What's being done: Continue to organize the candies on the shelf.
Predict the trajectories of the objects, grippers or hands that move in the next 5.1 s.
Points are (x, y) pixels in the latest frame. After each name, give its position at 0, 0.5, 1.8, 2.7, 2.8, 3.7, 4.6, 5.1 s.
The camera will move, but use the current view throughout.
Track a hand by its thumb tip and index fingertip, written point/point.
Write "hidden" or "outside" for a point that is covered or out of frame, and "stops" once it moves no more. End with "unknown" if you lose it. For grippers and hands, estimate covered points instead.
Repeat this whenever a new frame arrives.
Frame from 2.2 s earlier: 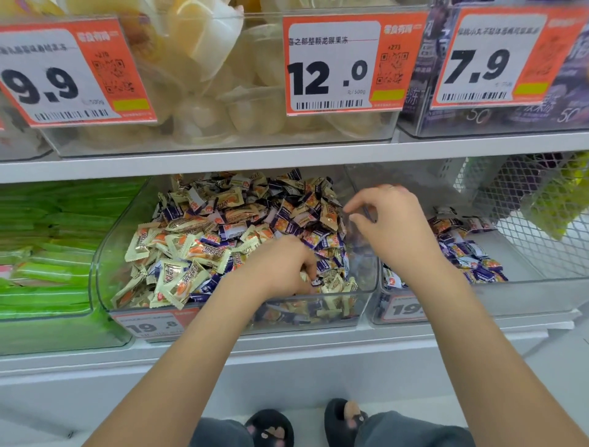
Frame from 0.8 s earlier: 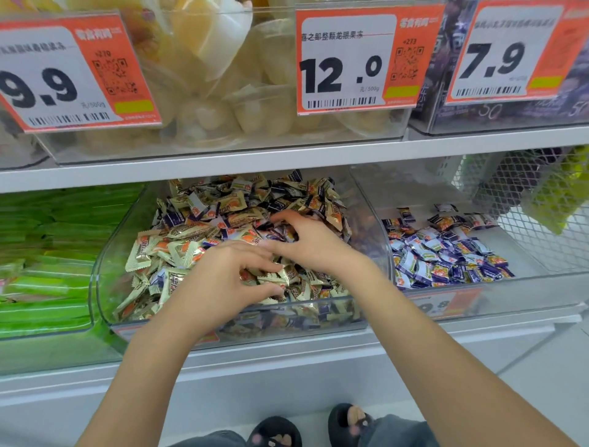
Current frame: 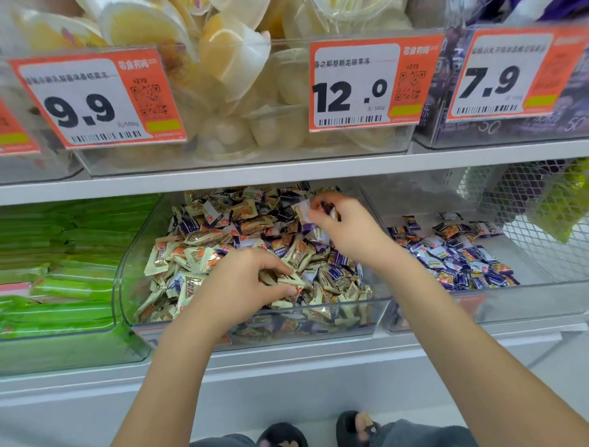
purple and white wrapped candy: (306, 213) (416, 234) hidden hidden hidden hidden hidden hidden
small bunch of purple and white candies: hidden (321, 240) (312, 242) (371, 211) (413, 211) hidden hidden hidden
purple and white wrapped candy: hidden hidden hidden (314, 263) (314, 263) (310, 265) (318, 275) (316, 274)
left hand: (298, 288)/(295, 271) (302, 284)/(298, 274) (299, 277)/(297, 269) (310, 271)/(303, 256) (311, 270)/(304, 253) (304, 275)/(293, 274) (293, 275)/(296, 270) (283, 267)/(284, 261)
right hand: (310, 205)/(308, 203) (427, 212)/(418, 219) (306, 250)/(313, 213) (356, 218)/(363, 202) (398, 210)/(404, 202) (303, 276)/(296, 256) (335, 270)/(302, 263) (291, 286)/(297, 276)

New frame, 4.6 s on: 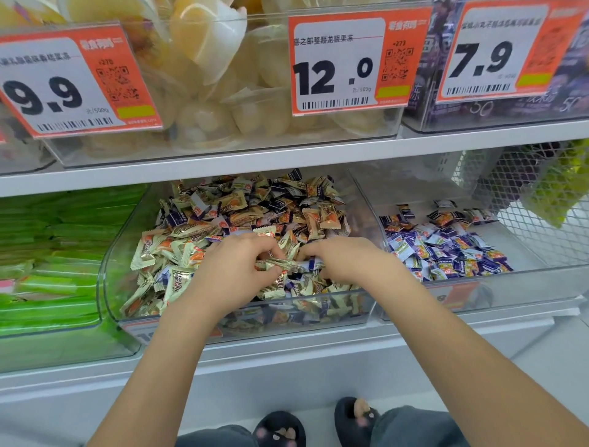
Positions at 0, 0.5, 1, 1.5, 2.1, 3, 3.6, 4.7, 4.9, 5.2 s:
purple and white wrapped candy: (311, 265) (308, 264) (373, 195) hidden hidden hidden hidden hidden hidden hidden
purple and white wrapped candy: hidden hidden (285, 275) (284, 275) (392, 205) hidden hidden hidden hidden hidden
small bunch of purple and white candies: hidden hidden hidden hidden (339, 263) (325, 243) (314, 226) hidden hidden hidden
left hand: (284, 265)/(286, 260) (274, 257)/(274, 252) (269, 256)/(270, 251) (262, 255)/(263, 255) (262, 252)/(265, 244) (264, 255)/(270, 241) (298, 243)/(301, 229) (282, 265)/(300, 265) (281, 269)/(293, 271) (300, 286)/(289, 280)
right hand: (328, 260)/(295, 254) (283, 277)/(289, 267) (362, 190)/(371, 188) (288, 276)/(277, 261) (386, 207)/(378, 197) (312, 276)/(320, 240) (308, 220)/(300, 218) (390, 201)/(382, 199) (309, 277)/(298, 274) (305, 293)/(286, 287)

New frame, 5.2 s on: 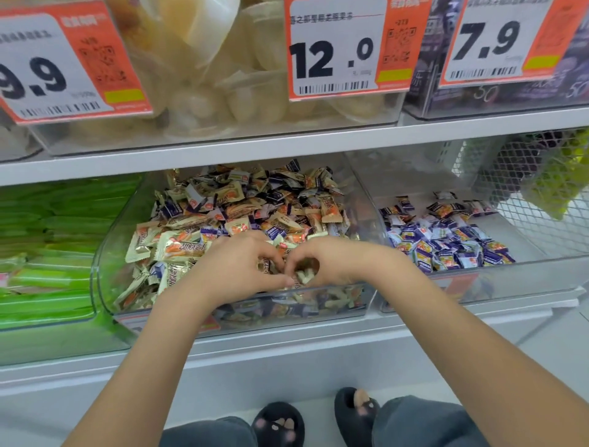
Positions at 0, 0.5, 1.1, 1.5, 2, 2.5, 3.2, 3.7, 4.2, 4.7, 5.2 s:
purple and white wrapped candy: hidden hidden (264, 283) (266, 284) (280, 280) hidden hidden hidden hidden hidden hidden
handful of purple and white candies: hidden hidden hidden hidden hidden hidden hidden (199, 270) (199, 270) (196, 270) (211, 263)
left hand: (297, 278)/(286, 272) (271, 287)/(279, 282) (246, 268)/(267, 266) (248, 265)/(264, 265) (249, 265)/(265, 263) (252, 264)/(267, 261) (203, 219)/(218, 217) (187, 244)/(198, 232) (190, 240)/(195, 235) (163, 276)/(166, 242) (176, 259)/(174, 241)
right hand: (303, 285)/(284, 279) (301, 288)/(275, 271) (256, 309)/(259, 280) (253, 312)/(248, 275) (252, 304)/(271, 292) (387, 184)/(396, 201) (149, 315)/(172, 263) (235, 241)/(233, 226) (190, 298)/(190, 253) (177, 287)/(191, 234) (202, 273)/(198, 254)

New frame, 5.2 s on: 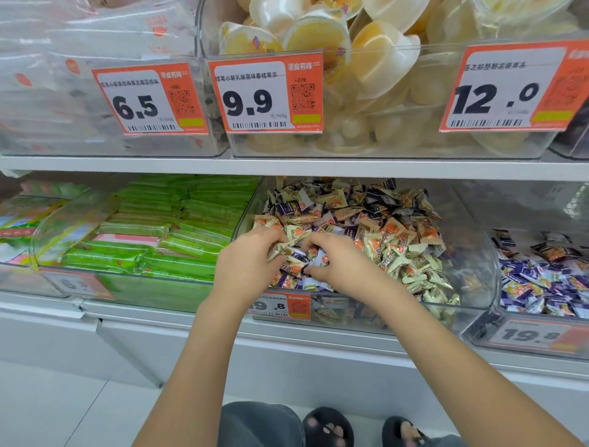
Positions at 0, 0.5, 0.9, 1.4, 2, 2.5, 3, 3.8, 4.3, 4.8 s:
handful of purple and white candies: (313, 260) (392, 215) (526, 218) hidden hidden hidden hidden hidden hidden hidden
purple and white wrapped candy: hidden (303, 248) (355, 234) (468, 247) hidden hidden hidden hidden hidden hidden
handful of purple and white candies: hidden hidden hidden hidden hidden (327, 257) (315, 259) (321, 252) (399, 212) (547, 250)
left hand: (287, 251)/(287, 235) (305, 249)/(304, 242) (362, 232)/(352, 233) (475, 248)/(475, 243) (388, 234)/(396, 234) (309, 275)/(310, 261) (298, 244)/(297, 241) (291, 239)/(288, 238) (321, 243)/(318, 246) (418, 269)/(409, 274)
right hand: (303, 267)/(302, 250) (379, 210)/(382, 195) (512, 208)/(517, 194) (585, 220)/(557, 216) (541, 231)/(530, 214) (320, 276)/(319, 233) (305, 284)/(313, 237) (302, 264)/(303, 246) (384, 199)/(387, 196) (542, 218)/(530, 222)

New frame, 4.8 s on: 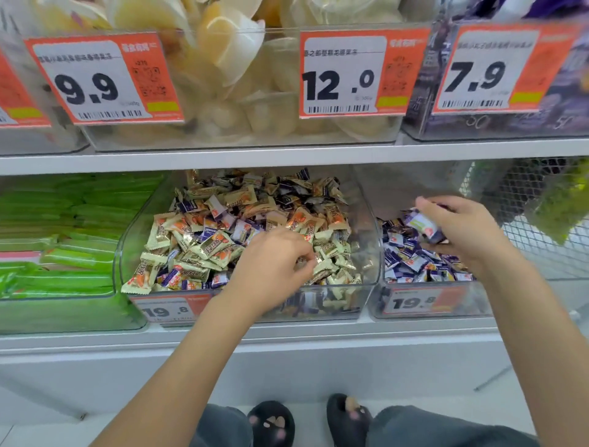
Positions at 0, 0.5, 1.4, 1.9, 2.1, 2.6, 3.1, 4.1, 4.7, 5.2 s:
small bunch of purple and white candies: hidden hidden (260, 271) (244, 276) (246, 281) (243, 276) (251, 262) (427, 261) hidden hidden
purple and white wrapped candy: hidden hidden hidden hidden hidden hidden hidden hidden (275, 274) (263, 270)
left hand: (315, 254)/(311, 259) (309, 253)/(307, 260) (224, 237)/(226, 239) (216, 236)/(221, 233) (217, 255)/(234, 253) (215, 252)/(228, 251) (216, 250)/(231, 251) (297, 267)/(265, 291) (268, 274)/(258, 291) (256, 265)/(236, 282)
right hand: (417, 196)/(411, 201) (386, 275)/(373, 248) (254, 279)/(248, 240) (224, 290)/(238, 268) (224, 305)/(233, 276) (231, 267)/(235, 288) (227, 266)/(232, 271) (440, 191)/(411, 220) (297, 213)/(289, 224) (288, 275)/(279, 269)

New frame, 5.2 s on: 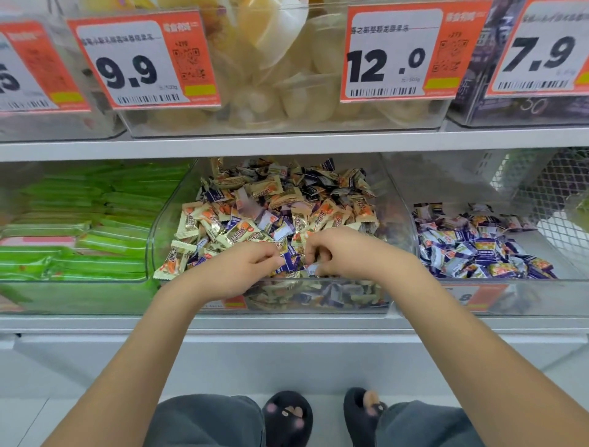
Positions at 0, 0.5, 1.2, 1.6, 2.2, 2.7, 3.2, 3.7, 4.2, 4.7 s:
purple and white wrapped candy: (291, 261) (304, 223) hidden hidden hidden hidden hidden hidden hidden hidden
handful of purple and white candies: hidden hidden hidden (276, 238) (260, 232) (267, 236) (328, 206) (453, 218) hidden hidden
purple and white wrapped candy: hidden hidden hidden hidden hidden hidden hidden hidden (288, 231) (439, 188)
left hand: (284, 256)/(265, 273) (298, 229)/(297, 224) (282, 270)/(287, 253) (270, 261)/(247, 279) (255, 252)/(247, 235) (265, 252)/(252, 213) (275, 260)/(274, 236) (275, 263)/(274, 249) (287, 238)/(275, 226) (305, 252)/(301, 222)
right hand: (314, 268)/(305, 261) (290, 234)/(296, 226) (363, 196)/(349, 187) (265, 264)/(267, 204) (259, 251)/(262, 216) (261, 252)/(261, 237) (314, 196)/(307, 195) (442, 208)/(439, 206) (463, 199)/(441, 187) (423, 185)/(419, 186)

